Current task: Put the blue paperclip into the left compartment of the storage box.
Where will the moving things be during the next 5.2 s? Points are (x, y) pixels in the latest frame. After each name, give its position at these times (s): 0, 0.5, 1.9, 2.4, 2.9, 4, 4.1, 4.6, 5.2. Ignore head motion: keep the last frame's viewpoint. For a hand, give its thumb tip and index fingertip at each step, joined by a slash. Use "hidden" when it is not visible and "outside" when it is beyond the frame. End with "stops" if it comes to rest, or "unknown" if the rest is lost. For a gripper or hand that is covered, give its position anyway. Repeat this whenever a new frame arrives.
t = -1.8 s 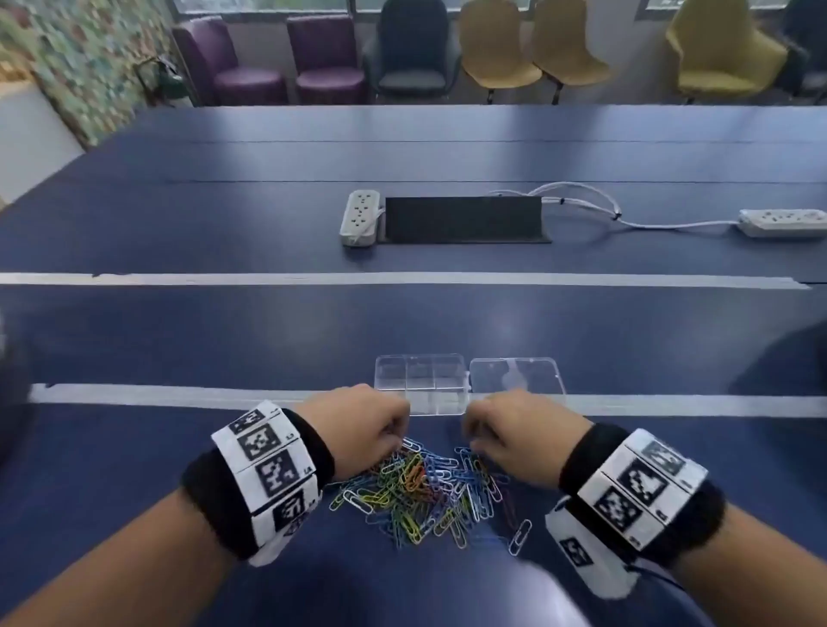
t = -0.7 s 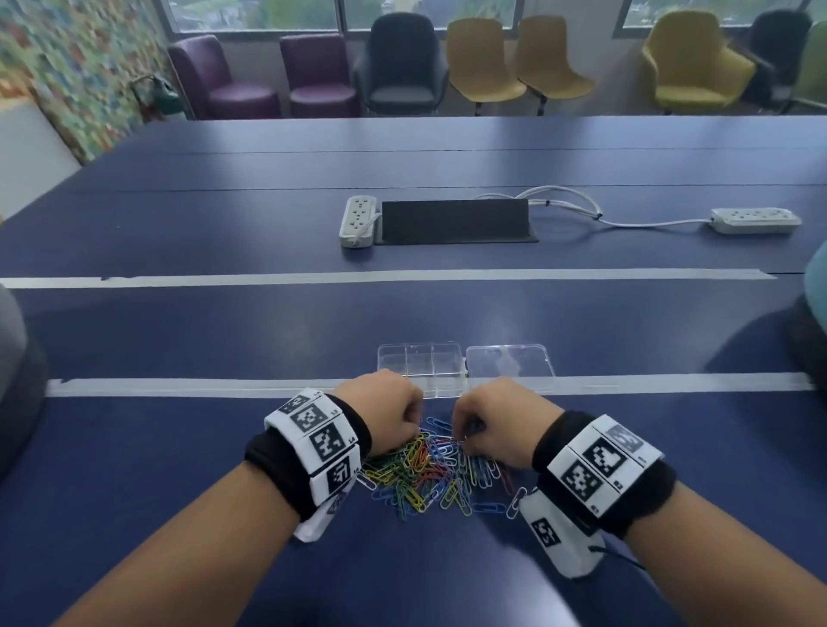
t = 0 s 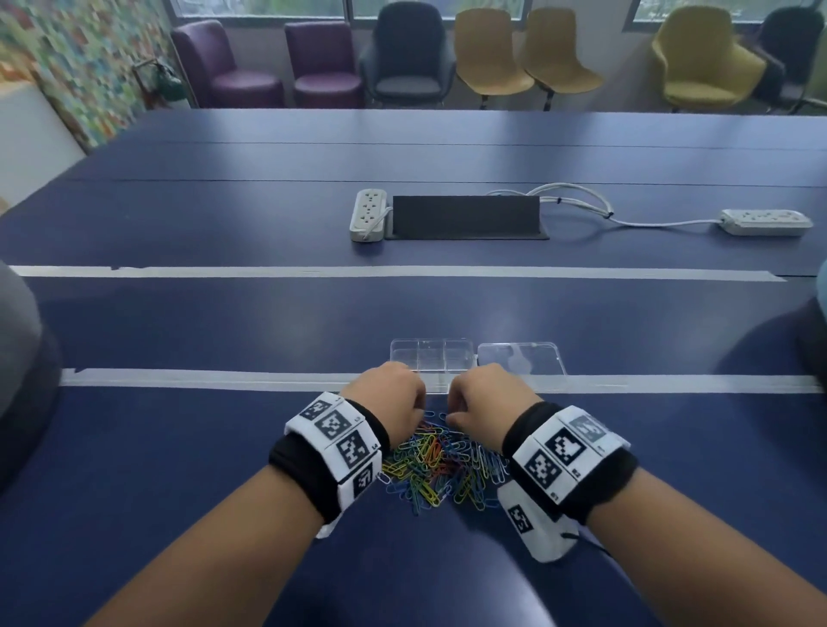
left hand: (424, 403)/(424, 404) (419, 408)/(419, 414) (379, 393)/(388, 375) (385, 415)/(385, 411) (399, 421)/(395, 415) (369, 393)/(388, 391) (370, 398)/(388, 406) (413, 415)/(409, 420) (411, 432)/(407, 439)
right hand: (446, 408)/(449, 409) (456, 417)/(453, 416) (413, 347)/(384, 338) (433, 410)/(421, 417) (459, 411)/(435, 420) (432, 417)/(426, 422) (431, 422)/(430, 422) (440, 427)/(433, 422) (426, 366)/(408, 353)

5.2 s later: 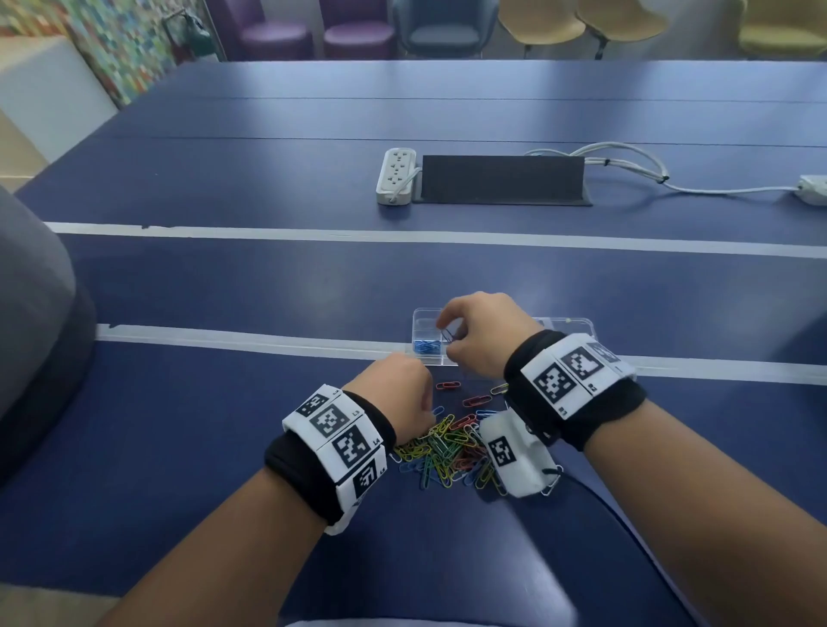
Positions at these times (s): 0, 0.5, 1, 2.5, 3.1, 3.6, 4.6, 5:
left hand: (431, 405)/(427, 411) (413, 355)/(423, 353) (417, 322)/(445, 307) (389, 412)/(385, 405) (392, 421)/(387, 413) (389, 418)/(384, 420) (421, 322)/(436, 316) (418, 307)/(436, 315)
right hand: (449, 339)/(432, 325) (457, 320)/(429, 310) (489, 337)/(468, 327) (519, 414)/(509, 410) (517, 407)/(517, 404) (530, 393)/(508, 401) (447, 332)/(431, 325) (430, 317)/(422, 320)

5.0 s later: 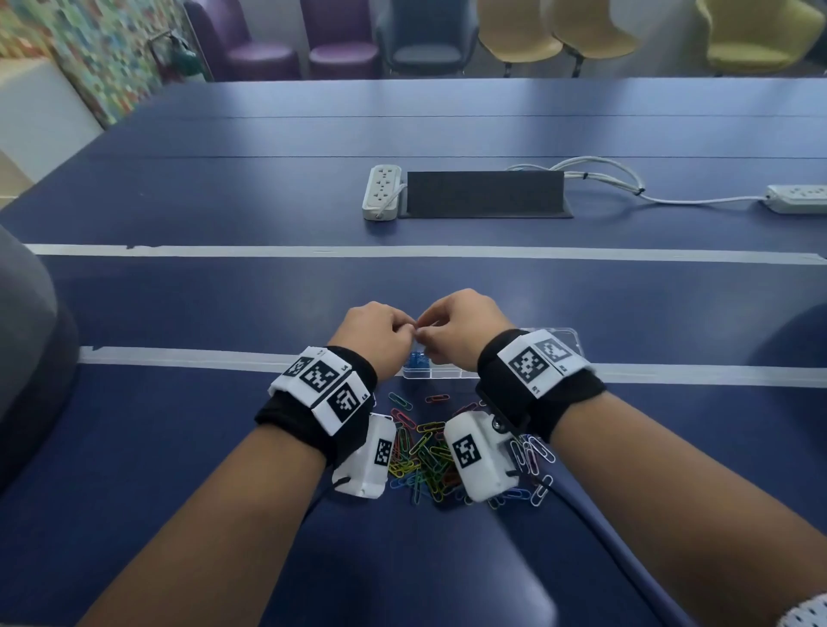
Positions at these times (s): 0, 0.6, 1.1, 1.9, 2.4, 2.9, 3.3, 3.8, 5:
left hand: (405, 322)/(423, 329) (394, 334)/(417, 320) (397, 337)/(421, 331) (472, 446)/(472, 435) (490, 444)/(488, 438) (464, 418)/(475, 412) (448, 407)/(467, 419) (436, 408)/(446, 407) (407, 472)/(399, 464)
right hand: (417, 331)/(409, 334) (427, 341)/(407, 309) (467, 337)/(429, 314) (542, 437)/(515, 423) (551, 413)/(492, 404) (556, 413)/(492, 405) (513, 408)/(498, 429) (467, 431)/(471, 428) (462, 424)/(444, 423)

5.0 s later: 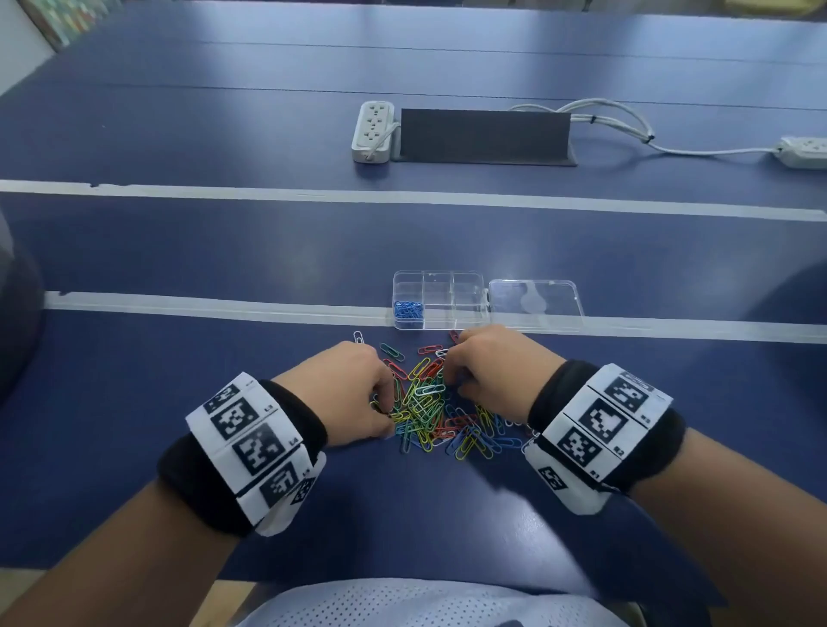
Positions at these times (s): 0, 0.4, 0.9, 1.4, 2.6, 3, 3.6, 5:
left hand: (399, 421)/(390, 413) (381, 393)/(392, 392) (394, 407)/(393, 390) (376, 401)/(382, 385) (389, 282)/(410, 287) (397, 271)/(427, 262) (374, 281)/(409, 258) (405, 298)/(404, 295)
right hand: (456, 374)/(437, 373) (466, 373)/(460, 383) (486, 390)/(514, 389) (493, 389)/(493, 399) (509, 443)/(511, 444) (492, 367)/(483, 359) (413, 279)/(401, 285) (412, 297)/(406, 297)

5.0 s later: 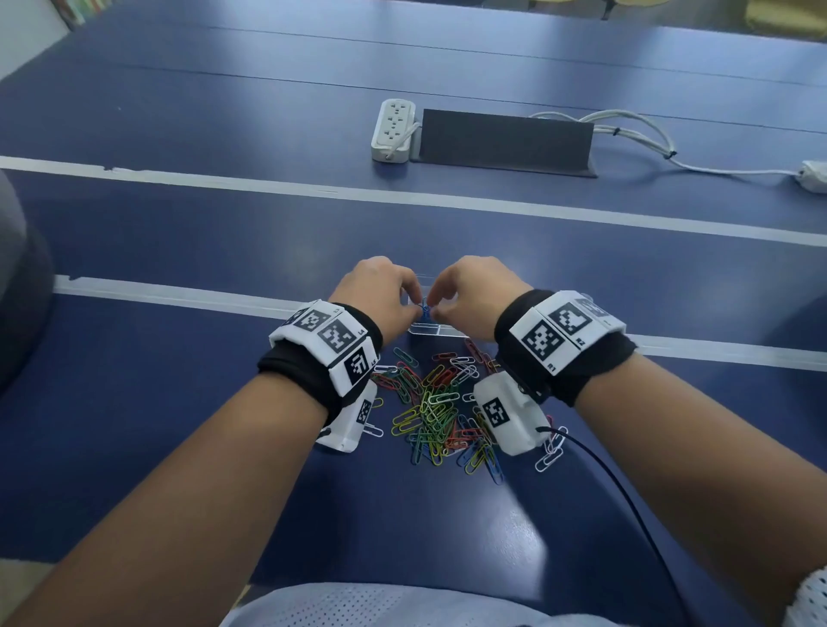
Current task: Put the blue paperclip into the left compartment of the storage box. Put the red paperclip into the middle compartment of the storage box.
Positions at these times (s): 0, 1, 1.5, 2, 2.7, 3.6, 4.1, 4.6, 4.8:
left hand: (422, 303)/(421, 300) (423, 306)/(414, 299) (430, 350)/(419, 350) (434, 423)/(441, 405) (412, 449)/(430, 427) (404, 395)/(429, 396) (452, 366)/(457, 390) (472, 422)/(467, 418) (463, 410)/(462, 421)
right hand: (430, 303)/(423, 302) (439, 296)/(413, 294) (454, 311)/(432, 317) (497, 407)/(483, 411) (458, 453)/(437, 462) (499, 421)/(475, 428) (486, 448)/(480, 454) (507, 404)/(508, 416) (524, 370)/(527, 384)

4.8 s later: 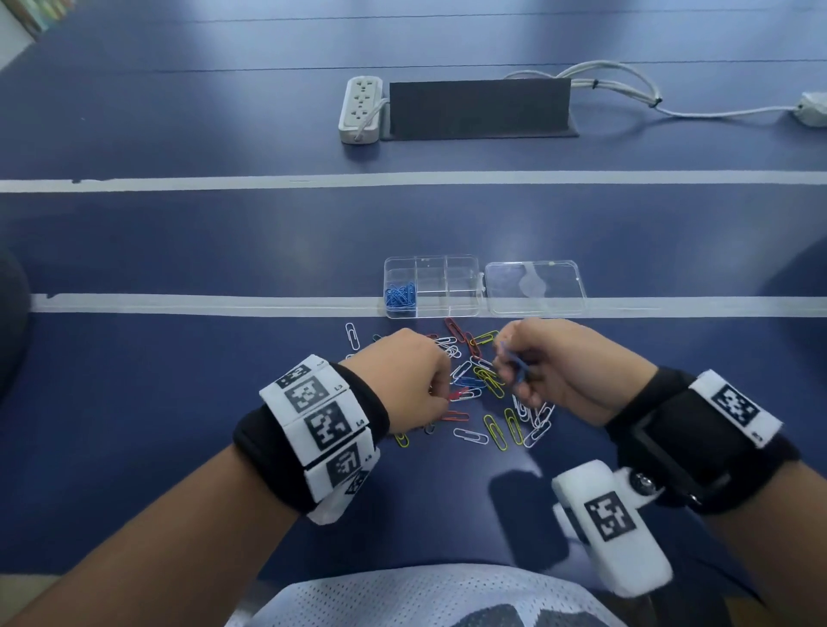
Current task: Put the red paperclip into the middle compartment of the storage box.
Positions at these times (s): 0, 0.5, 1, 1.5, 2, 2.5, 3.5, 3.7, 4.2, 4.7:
small bunch of blue paperclips: (516, 363) (483, 337) (454, 314) (429, 294) stops
red paperclip: hidden hidden (423, 339) (423, 339) (423, 339) (423, 339) hidden hidden (420, 351) (440, 351)
left hand: (444, 392)/(443, 403) (413, 369)/(415, 368) (398, 308)/(402, 281) (423, 261)/(432, 249) (379, 274)/(388, 272) (395, 323)/(392, 325) (425, 338)/(428, 335) (424, 342)/(423, 342) (386, 337)/(409, 342) (421, 349)/(422, 351)
right hand: (503, 345)/(504, 359) (460, 371)/(466, 377) (455, 349)/(454, 358) (449, 271)/(441, 282) (436, 256)/(419, 271) (455, 311)/(443, 317) (469, 331)/(446, 330) (464, 328)/(441, 339) (421, 348)/(423, 343) (445, 359)/(437, 352)

